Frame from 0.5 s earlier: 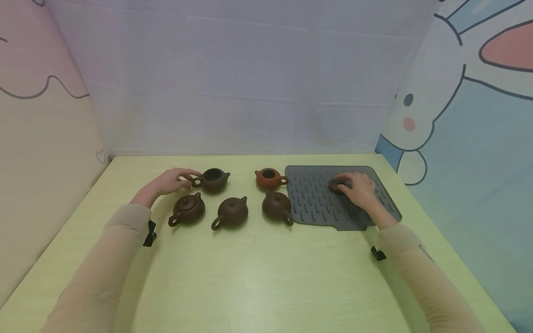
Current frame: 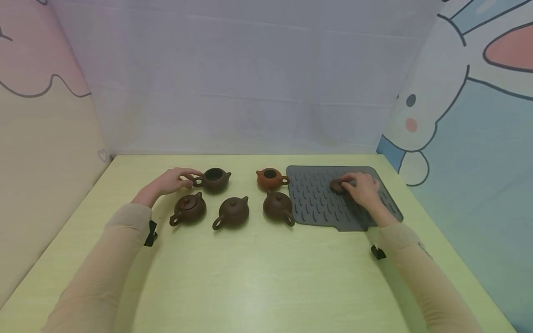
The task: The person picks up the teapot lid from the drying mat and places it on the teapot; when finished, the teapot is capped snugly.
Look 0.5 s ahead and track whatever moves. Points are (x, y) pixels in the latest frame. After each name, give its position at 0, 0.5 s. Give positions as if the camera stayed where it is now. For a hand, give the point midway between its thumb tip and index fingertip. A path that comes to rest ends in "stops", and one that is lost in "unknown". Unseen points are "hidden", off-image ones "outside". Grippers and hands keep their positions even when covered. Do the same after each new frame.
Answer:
dark brown teapot lid: (338, 185) (334, 173)
right hand: (341, 181) (336, 167)

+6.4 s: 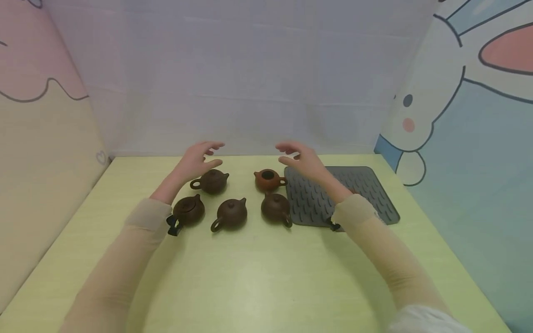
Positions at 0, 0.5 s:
left hand: (221, 153) (253, 160)
right hand: (276, 153) (313, 168)

